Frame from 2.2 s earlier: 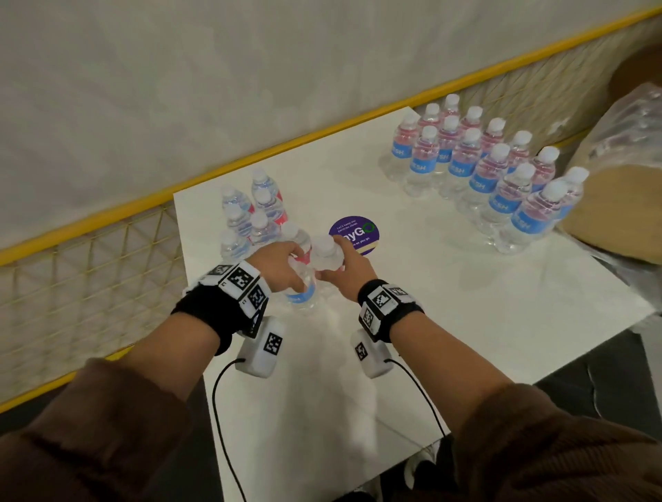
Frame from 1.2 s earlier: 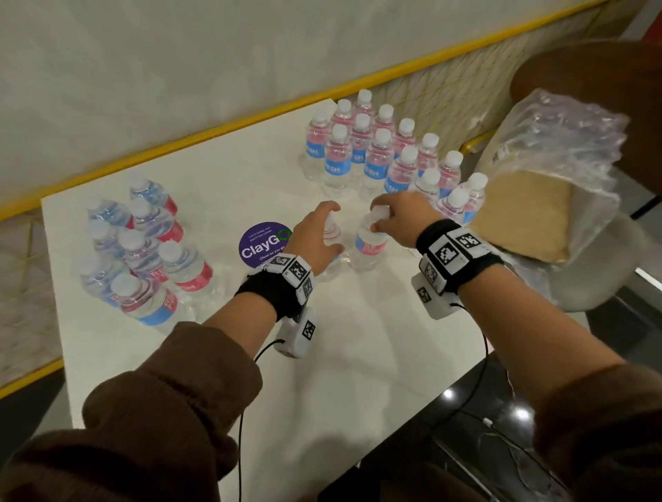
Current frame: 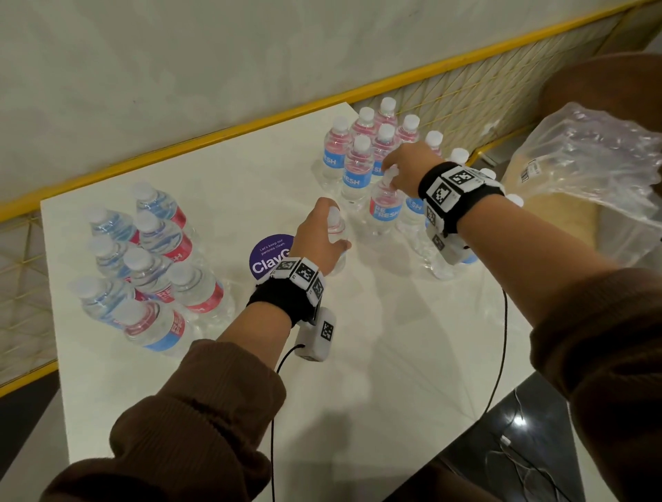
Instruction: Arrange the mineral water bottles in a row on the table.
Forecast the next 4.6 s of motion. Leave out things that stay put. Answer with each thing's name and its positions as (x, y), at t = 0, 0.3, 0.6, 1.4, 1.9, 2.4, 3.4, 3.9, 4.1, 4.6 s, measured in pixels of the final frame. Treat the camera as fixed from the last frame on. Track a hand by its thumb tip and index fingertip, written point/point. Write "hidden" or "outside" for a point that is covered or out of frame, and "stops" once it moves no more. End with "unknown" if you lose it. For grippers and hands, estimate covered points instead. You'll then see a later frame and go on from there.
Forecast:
small water bottle with blue and pink label: (385, 204) (386, 198) (383, 195) (378, 188) stops
small water bottle with blue and pink label: (335, 238) (335, 237) (336, 236) (335, 234) (333, 244) (384, 228) (401, 210) stops
small water bottle with blue and pink label: (198, 290) (198, 290) (198, 290) (198, 290) (205, 290) (212, 290) (294, 285) (360, 274) (363, 279) (367, 278)
small water bottle with blue and pink label: (153, 275) (153, 275) (153, 275) (153, 275) (153, 275) (153, 275) (153, 275) (153, 275) (153, 275) (174, 285)
left hand: (349, 240)/(336, 214) (350, 240)/(337, 213) (350, 239)/(337, 214) (350, 239)/(337, 212) (264, 246)/(262, 215) (205, 264)/(202, 254) (311, 277)/(294, 255) (380, 276)/(357, 246) (359, 299)/(347, 249) (163, 266)/(157, 255)
right hand: (394, 177)/(386, 162) (392, 173)/(399, 161) (390, 167)/(388, 159) (384, 167)/(389, 143) (322, 224)/(329, 209) (385, 210)/(384, 197) (402, 187)/(414, 178) (379, 244)/(379, 223) (359, 277)/(356, 246) (368, 267)/(371, 248)

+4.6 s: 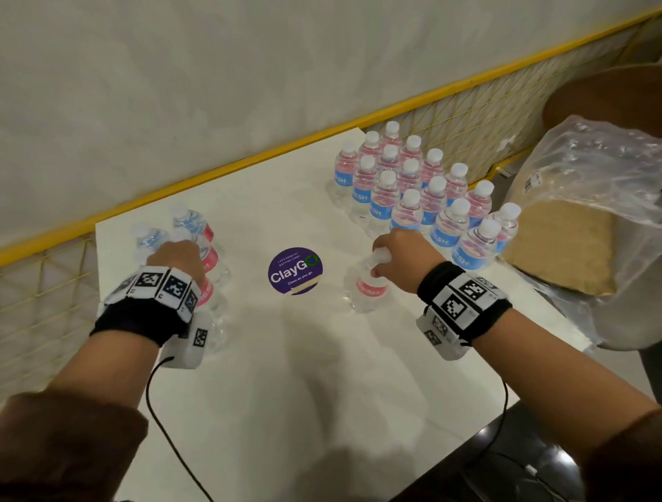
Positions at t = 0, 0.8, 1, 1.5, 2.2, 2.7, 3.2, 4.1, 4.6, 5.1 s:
small water bottle with blue and pink label: (370, 282) (426, 259) (427, 255) (423, 253) (425, 247) (427, 244) (427, 244) (431, 244) (430, 241) (422, 241)
small water bottle with blue and pink label: (202, 290) (369, 274) (370, 271) (367, 272) (367, 268) (386, 281) (457, 284) (458, 269) (454, 266) (444, 264)
left hand: (193, 273)/(189, 264) (377, 253)/(375, 245) (380, 269)/(375, 247) (378, 270)/(373, 247) (378, 268)/(373, 245) (402, 282)/(395, 260) (417, 253)/(412, 221) (435, 223)/(438, 214) (416, 242)/(436, 215) (324, 252)/(329, 230)
right hand: (371, 271)/(375, 255) (428, 243)/(438, 227) (441, 238)/(427, 227) (439, 229)/(418, 221) (431, 227)/(438, 217) (396, 320)/(412, 280) (438, 304)/(461, 291) (446, 288)/(469, 276) (441, 286)/(458, 281) (371, 329)/(376, 327)

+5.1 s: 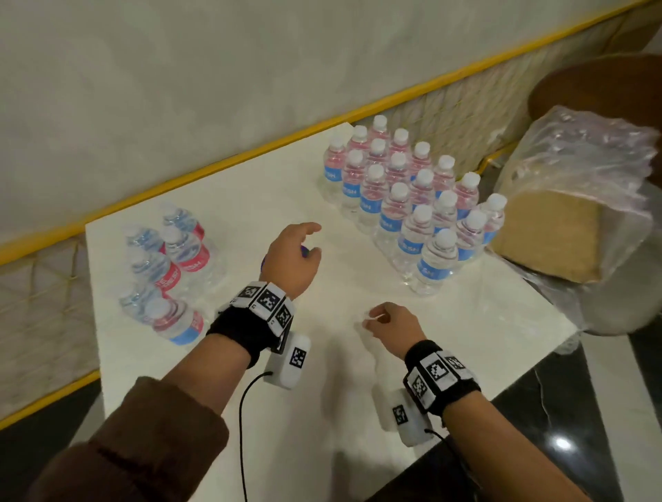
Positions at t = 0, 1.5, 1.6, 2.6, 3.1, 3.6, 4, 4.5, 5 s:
small water bottle with blue and pink label: (176, 321) (337, 254) (341, 248) (305, 175) (299, 169) stops
small water bottle with blue and pink label: (141, 303) (286, 241) (293, 232) (280, 198) (294, 198) (325, 192) (320, 190) (319, 188) (308, 178)
small water bottle with blue and pink label: (187, 250) (187, 250) (187, 250) (187, 250) (187, 250) (188, 249) (225, 241) (261, 238) (255, 247)
left hand: (313, 246)/(318, 224) (296, 220)/(291, 211) (302, 212)/(295, 202) (292, 191)/(281, 181) (296, 214)/(279, 188) (193, 226)/(183, 208) (215, 222)/(214, 208) (264, 218)/(252, 206) (189, 204)/(170, 193)
right hand: (362, 322)/(368, 320) (338, 254)/(347, 226) (341, 247)/(350, 220) (311, 156)/(315, 150) (297, 179)/(308, 176) (331, 171)/(336, 164) (330, 173)/(324, 163) (331, 171)/(324, 163) (229, 240)/(233, 221)

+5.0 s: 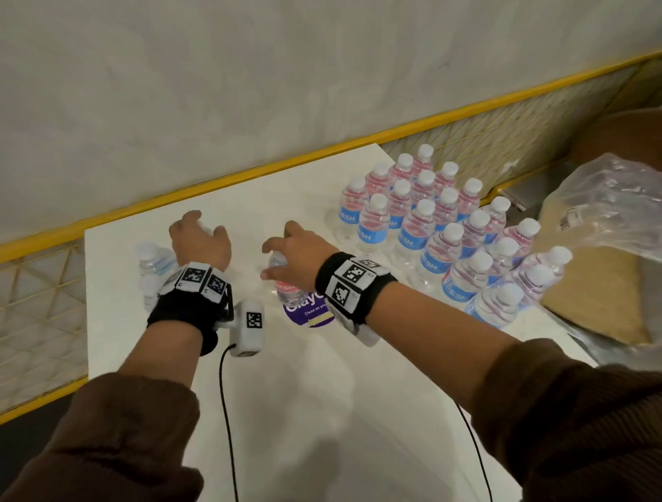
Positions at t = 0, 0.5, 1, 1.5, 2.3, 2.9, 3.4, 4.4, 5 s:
small water bottle with blue and pink label: (288, 282) (367, 270) (391, 270) (391, 270) (391, 270) (394, 267) (390, 272) (397, 267) (397, 252)
small water bottle with blue and pink label: (205, 240) (272, 249) (318, 257) (316, 258) hidden hidden hidden (318, 260) (316, 258)
left hand: (216, 226)/(194, 212) (267, 233)/(263, 222) (325, 235)/(314, 228) (324, 237)/(314, 230) (345, 196)/(356, 171) (356, 184)/(359, 169) (383, 206)/(386, 191) (331, 256)/(308, 229) (332, 240)/(319, 235)
right hand: (264, 275)/(266, 251) (364, 258)/(360, 244) (382, 211)/(391, 195) (377, 203)/(370, 193) (386, 338)/(406, 305) (387, 277)/(409, 251) (383, 294)/(405, 274) (400, 245)/(397, 228) (409, 228)/(395, 218)

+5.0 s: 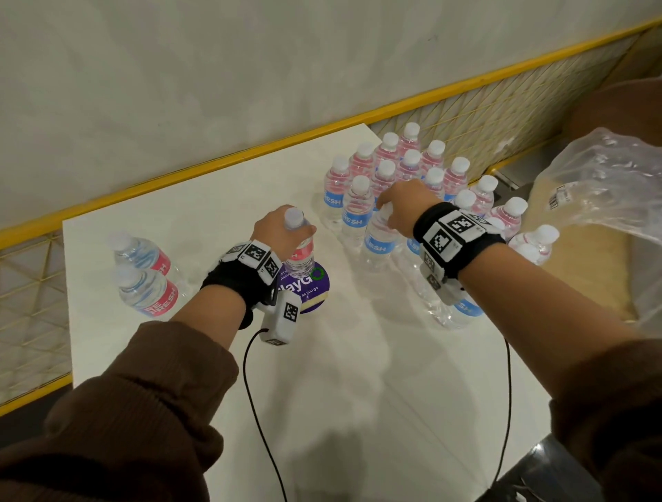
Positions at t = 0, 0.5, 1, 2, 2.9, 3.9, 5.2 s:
small water bottle with blue and pink label: (298, 243) (299, 243) (301, 247) (363, 278) (408, 268) stops
small water bottle with blue and pink label: (149, 292) (149, 292) (149, 292) (219, 267) (342, 268) (341, 266) (337, 278)
small water bottle with blue and pink label: (143, 256) (143, 256) (143, 256) (143, 256) (143, 256) (143, 256) (294, 296)
left hand: (314, 225)/(301, 220) (314, 224)/(303, 220) (319, 228)/(302, 224) (242, 252)/(207, 246) (361, 272)/(343, 249) (360, 270)/(342, 246) (309, 274)/(307, 267)
right hand: (392, 209)/(379, 200) (392, 207)/(378, 196) (371, 210)/(364, 182) (374, 253)/(355, 242) (416, 251)/(412, 230) (420, 253)/(414, 234) (412, 255)/(419, 239)

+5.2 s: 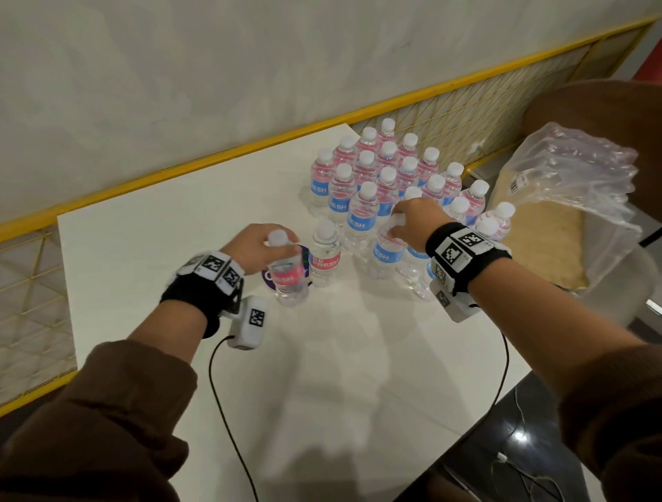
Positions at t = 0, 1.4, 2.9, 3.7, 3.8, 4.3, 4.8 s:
small water bottle with blue and pink label: (388, 246) (387, 232) stops
small water bottle with blue and pink label: (325, 253) (337, 257) (409, 297) (427, 290) stops
small water bottle with blue and pink label: (287, 269) (308, 279) (378, 271) (388, 277) (389, 276) (396, 266) (398, 260)
left hand: (299, 249)/(297, 244) (324, 303)/(313, 264) (379, 298)/(373, 264) (394, 310)/(373, 277) (387, 308)/(374, 277) (394, 295)/(374, 276) (398, 287)/(376, 272)
right hand: (390, 230)/(397, 217) (334, 254)/(333, 234) (385, 316)/(414, 293) (413, 310)/(441, 298) (416, 312)/(440, 297) (410, 314)/(434, 302) (411, 313)/(432, 300)

